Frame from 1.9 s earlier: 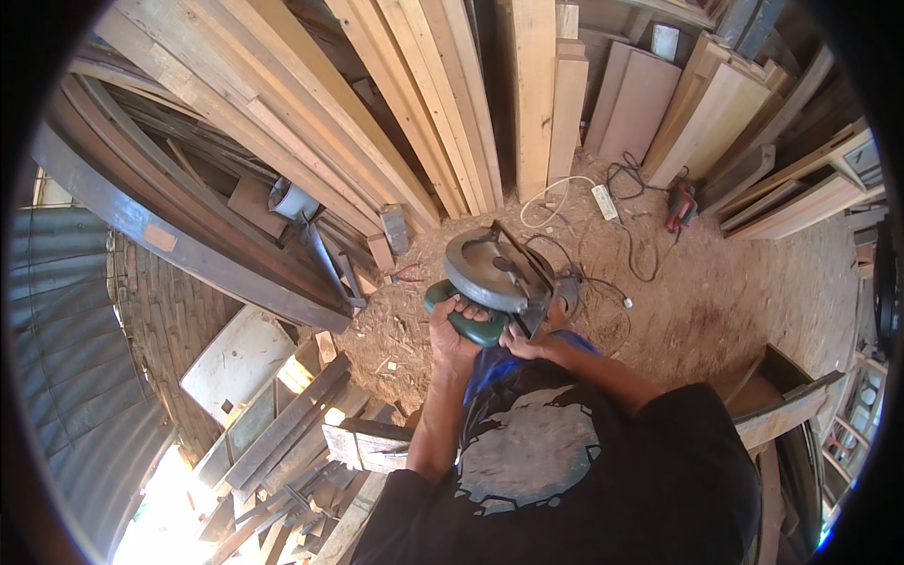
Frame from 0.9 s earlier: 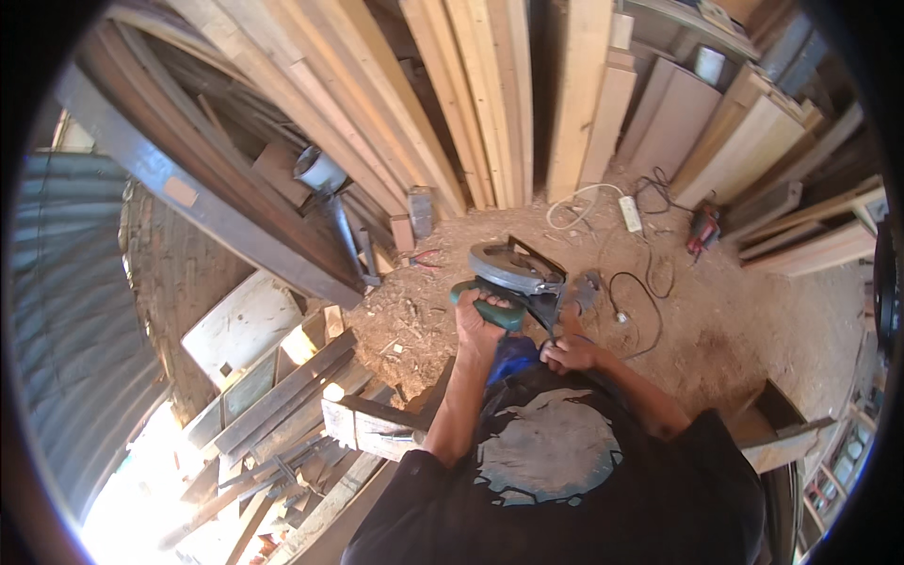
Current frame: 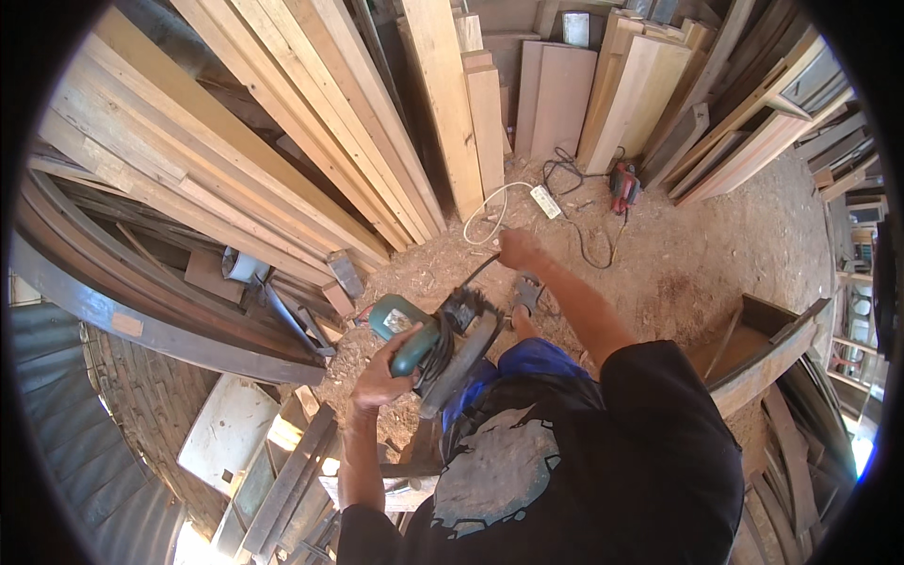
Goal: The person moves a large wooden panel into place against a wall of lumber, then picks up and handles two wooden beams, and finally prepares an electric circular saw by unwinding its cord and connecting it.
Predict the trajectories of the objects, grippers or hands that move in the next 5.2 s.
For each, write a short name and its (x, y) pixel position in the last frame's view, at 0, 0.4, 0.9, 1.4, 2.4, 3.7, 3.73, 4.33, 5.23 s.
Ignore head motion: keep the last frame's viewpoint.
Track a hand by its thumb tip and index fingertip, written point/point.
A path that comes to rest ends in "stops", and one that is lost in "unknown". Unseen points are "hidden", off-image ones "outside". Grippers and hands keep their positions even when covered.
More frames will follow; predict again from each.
teal circular saw with black cord: (431, 346) (440, 352) (468, 301) (462, 327) (449, 305) (441, 362) stops
left hand: (415, 383)/(419, 332) (443, 358)/(437, 324) (442, 292)/(442, 299) (422, 340)/(431, 319) (414, 308)/(418, 316) (457, 374)/(439, 342) (458, 375)/(440, 343) (453, 373)/(433, 345) (457, 367)/(436, 338)
right hand: (498, 254)/(506, 247) (507, 272)/(512, 277) (512, 350)/(515, 359) (488, 302)/(491, 290) (509, 359)/(505, 355) (457, 332)/(459, 334) (459, 334)/(462, 335) (464, 349)/(471, 341) (464, 339)/(464, 329)

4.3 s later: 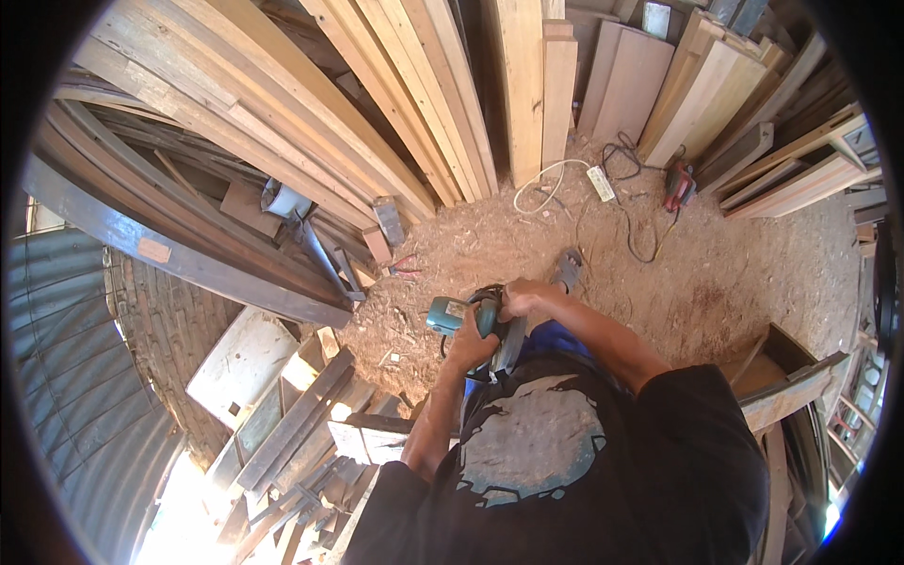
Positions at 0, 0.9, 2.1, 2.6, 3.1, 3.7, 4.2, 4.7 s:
right hand: (505, 314)/(512, 307) (507, 304)/(507, 294) (523, 310)/(523, 296) (512, 306)/(513, 295) (513, 295)/(518, 298) (511, 310)/(519, 304) (521, 311)/(514, 293) (507, 298)/(510, 289)

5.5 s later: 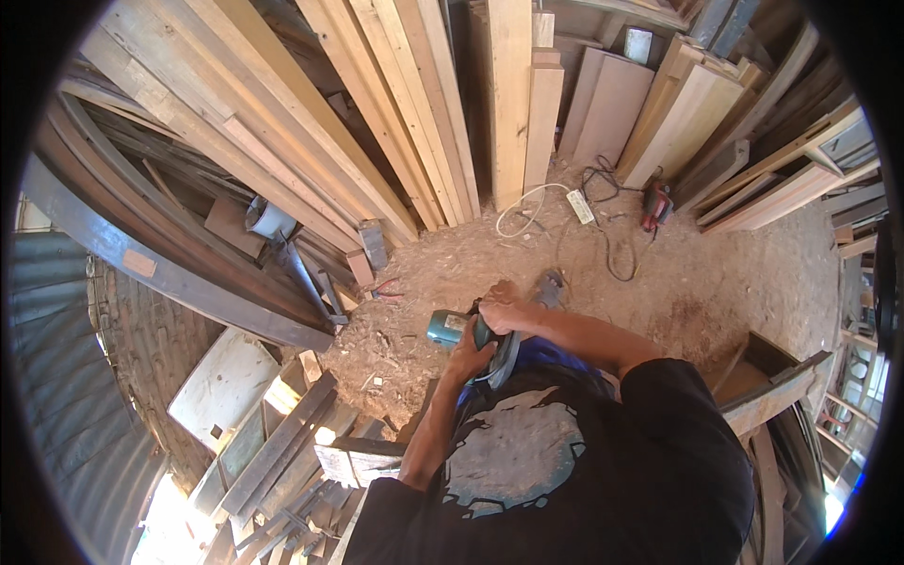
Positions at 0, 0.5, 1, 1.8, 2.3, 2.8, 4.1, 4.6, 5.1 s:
teal circular saw with black cord: (476, 339) (473, 336) (473, 332) (474, 298) (561, 236) (625, 200) (570, 176) stops
white power strip with cord: (581, 206) (581, 206) (581, 206) (581, 206) (581, 206) (581, 206) (586, 231) (636, 245) (605, 239)
left hand: (494, 345)/(470, 315) (502, 352)/(467, 316) (494, 347)/(468, 311) (474, 292)/(472, 279) (533, 238)/(543, 242) (529, 218)/(511, 207) (576, 272)/(581, 269) (587, 268)/(588, 266) (572, 261)/(568, 253)
right hand: (498, 316)/(496, 313) (510, 307)/(500, 293) (500, 309)/(499, 302) (477, 319)/(486, 325) (544, 264)/(552, 253) (609, 215)/(615, 211) (576, 211)/(577, 204) (595, 263)/(595, 267) (595, 244)/(592, 244)

